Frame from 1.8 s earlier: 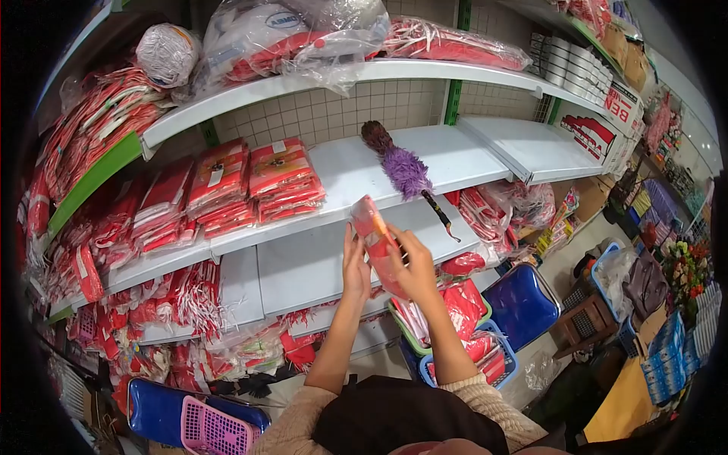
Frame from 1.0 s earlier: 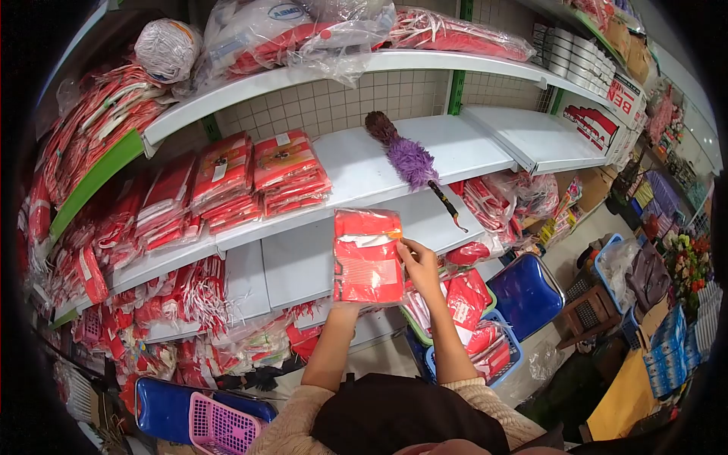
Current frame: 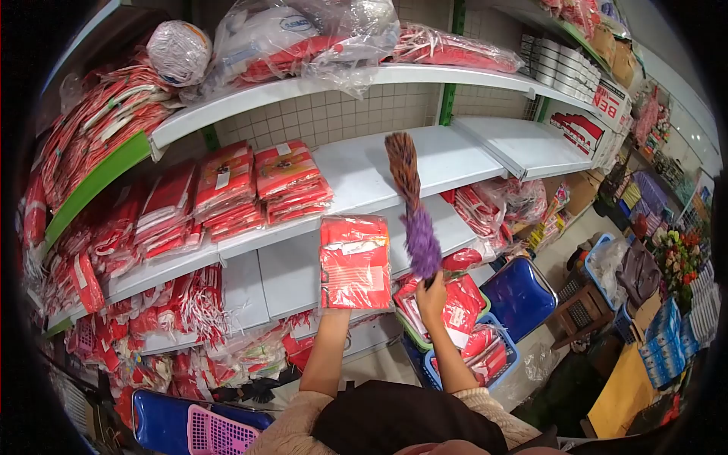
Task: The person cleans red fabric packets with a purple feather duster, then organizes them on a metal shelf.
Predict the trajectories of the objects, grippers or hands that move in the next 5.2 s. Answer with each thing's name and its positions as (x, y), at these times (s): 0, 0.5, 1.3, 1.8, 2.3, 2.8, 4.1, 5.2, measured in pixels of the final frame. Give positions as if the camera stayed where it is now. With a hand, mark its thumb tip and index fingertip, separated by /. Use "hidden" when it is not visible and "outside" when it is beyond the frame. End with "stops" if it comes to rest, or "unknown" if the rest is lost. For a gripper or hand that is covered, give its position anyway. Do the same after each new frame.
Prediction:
purple and brown feather duster: (422, 241) (454, 295) (449, 289) (448, 275) (407, 181) stops
red fabric packet with white strip: (355, 263) (363, 261) (367, 258) (361, 261) (339, 265) (315, 254) (287, 163) hidden
left hand: (328, 260)/(341, 250) (337, 256)/(354, 248) (332, 252)/(360, 240) (319, 258)/(344, 244) (297, 267)/(317, 256) (271, 263)/(292, 248) (287, 214)/(257, 194) (478, 339)/(480, 332)
right hand: (425, 279)/(436, 270) (454, 315)/(459, 310) (455, 321)/(461, 319) (454, 303)/(461, 294) (433, 207)/(433, 193) (344, 253)/(340, 246) (303, 153)/(309, 145) (482, 351)/(483, 349)

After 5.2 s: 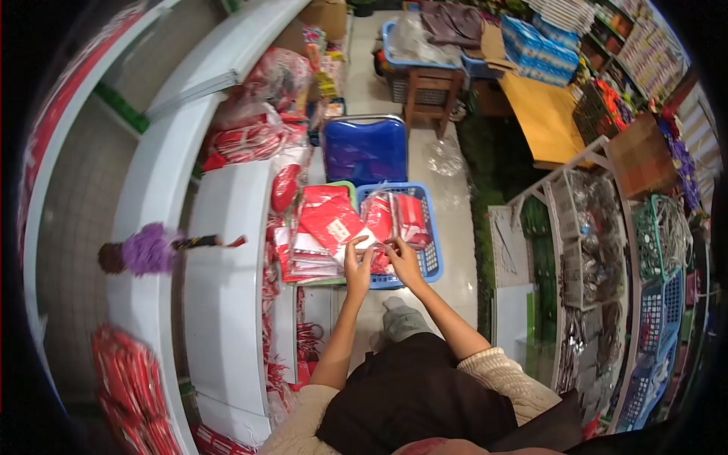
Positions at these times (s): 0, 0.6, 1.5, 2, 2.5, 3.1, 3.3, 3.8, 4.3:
purple and brown feather duster: (150, 250) (150, 250) (150, 250) (150, 250) (150, 250) (150, 250) (150, 250) (152, 255) (284, 264)
red fabric packet with gold emblem and ribbons: hidden (406, 215) (411, 211) (386, 195) (279, 250) (174, 370) (184, 392) (191, 386) (206, 378)
left hand: (370, 250)/(365, 241) (401, 239)/(398, 234) (416, 234)/(415, 234) (386, 219)/(385, 206) (278, 298)/(260, 271) (178, 408)/(171, 373) (181, 419)/(165, 390) (185, 414)/(171, 383) (193, 402)/(185, 371)
right hand: (388, 248)/(387, 244) (408, 251)/(416, 242) (428, 234)/(429, 233) (435, 239)/(432, 226) (357, 284)/(354, 256) (212, 362)/(196, 332) (209, 370)/(195, 352) (184, 269)/(170, 254) (319, 283)/(313, 260)

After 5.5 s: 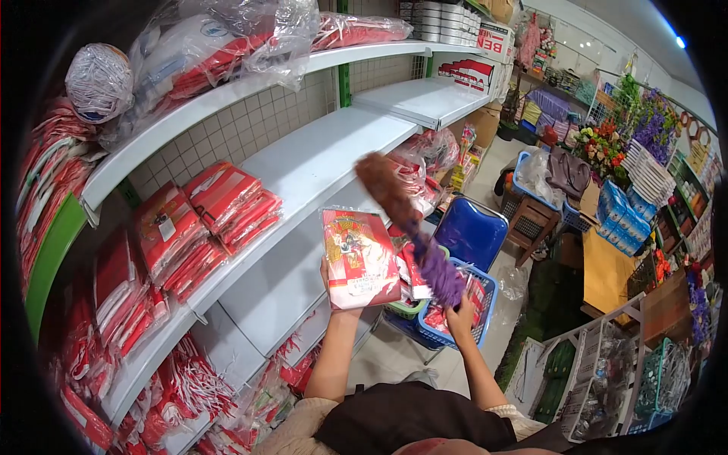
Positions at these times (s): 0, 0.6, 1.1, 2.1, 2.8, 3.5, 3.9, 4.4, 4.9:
purple and brown feather duster: (438, 271) (423, 276) (401, 272) (314, 182) (314, 182) (314, 182) (320, 184) (394, 235) (429, 261)
red fabric packet with gold emblem and ribbons: (359, 258) (358, 232) (339, 239) (294, 278) (327, 259) (307, 273) (312, 272) (317, 265) (330, 266)
left hand: (322, 258)/(348, 241) (326, 251)/(347, 237) (310, 254)/(329, 235) (267, 282)/(287, 262) (296, 277)/(299, 258) (280, 277)/(296, 260) (281, 275)/(301, 257) (295, 266)/(311, 255) (306, 266)/(324, 255)
right hand: (446, 305)/(453, 291) (448, 289)/(450, 272) (430, 277)/(429, 257) (318, 231)/(323, 205) (352, 253)/(348, 237) (359, 238)/(357, 228) (357, 228)/(361, 220) (408, 271)/(413, 269) (454, 284)/(458, 279)

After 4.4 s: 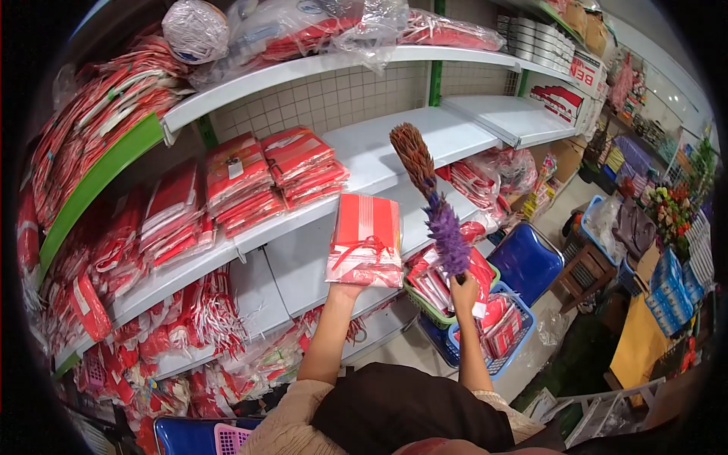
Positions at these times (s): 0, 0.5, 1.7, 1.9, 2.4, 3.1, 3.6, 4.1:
purple and brown feather duster: (448, 237) (475, 272) (447, 311) (456, 276) (420, 167) (397, 159) stops
red fabric packet with gold emblem and ribbons: (365, 240) (376, 244) hidden hidden hidden (346, 205) (289, 143) (291, 142)
right hand: (451, 276)/(457, 276) (491, 303)/(497, 299) (475, 306)/(480, 305) (475, 298)/(479, 298) (448, 191)/(451, 180) (373, 209)/(368, 197) (297, 129)/(310, 125) (306, 146)/(319, 138)

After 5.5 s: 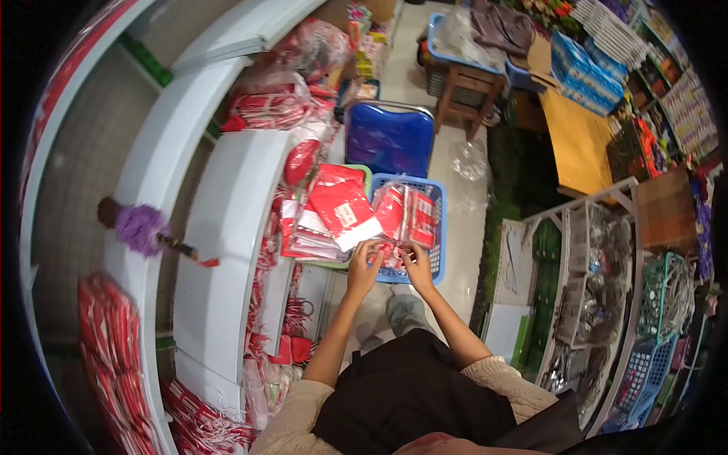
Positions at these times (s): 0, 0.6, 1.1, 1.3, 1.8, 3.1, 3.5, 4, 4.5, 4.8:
purple and brown feather duster: (141, 229) (141, 229) (141, 229) (141, 229) (141, 229) (141, 229) (141, 229) (184, 248) (314, 256) (318, 318)
red fabric packet with gold emblem and label: hidden (436, 213) (435, 212) (437, 215) (407, 194) (165, 346) (173, 369) (185, 354) (191, 354) (197, 333)
left hand: (381, 253)/(379, 242) (416, 242)/(408, 235) (439, 253)/(437, 241) (437, 251)/(437, 245) (393, 216)/(399, 214) (179, 369)/(170, 342) (175, 391)/(164, 366) (180, 375)/(175, 353) (171, 376)/(170, 348) (179, 362)/(181, 332)
right hand: (403, 253)/(402, 247) (423, 237)/(426, 232) (431, 230)/(437, 226) (440, 234)/(441, 226) (432, 218)/(431, 204) (183, 347)/(165, 320) (142, 287)/(128, 269) (228, 279)/(225, 266) (335, 295)/(338, 290) (348, 310)/(350, 302)

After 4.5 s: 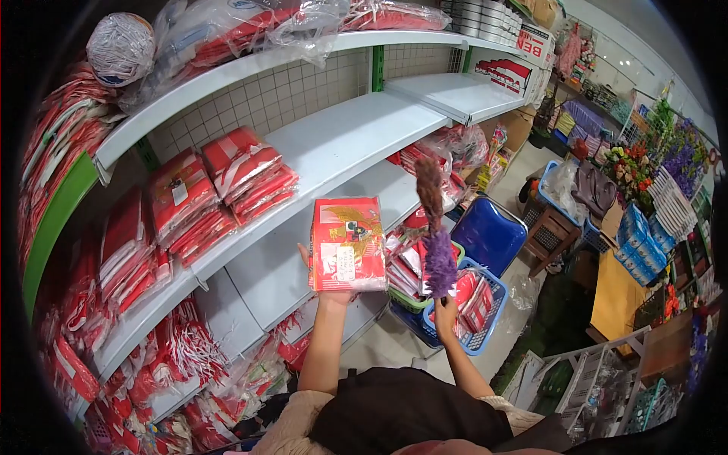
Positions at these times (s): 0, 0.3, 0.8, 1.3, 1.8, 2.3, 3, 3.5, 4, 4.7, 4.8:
purple and brown feather duster: (440, 262) (420, 303) (432, 265) (436, 264) (449, 263) (444, 254) (393, 156) (343, 141) (352, 138) stops
red fabric packet with gold emblem and label: (347, 243) (349, 241) (346, 247) (343, 246) (344, 248) (338, 242) (335, 224) (311, 240) (336, 229) (334, 234) (334, 236)
left hand: (301, 245)/(337, 225) (304, 248)/(336, 229) (303, 245)/(334, 227) (302, 247)/(331, 230) (304, 247)/(333, 232) (299, 246)/(327, 229) (298, 240)/(318, 217) (277, 263)/(292, 234) (307, 246)/(303, 229) (306, 247)/(329, 226) (308, 241)/(333, 217)
right hand: (436, 297)/(437, 297) (446, 307)/(450, 302) (450, 297)/(456, 292) (444, 302)/(451, 295) (451, 299)/(458, 298) (451, 285)/(457, 285) (418, 191)/(423, 186) (370, 164)/(374, 158) (357, 216)/(348, 210) (337, 236)/(325, 225) (342, 220)/(334, 208)

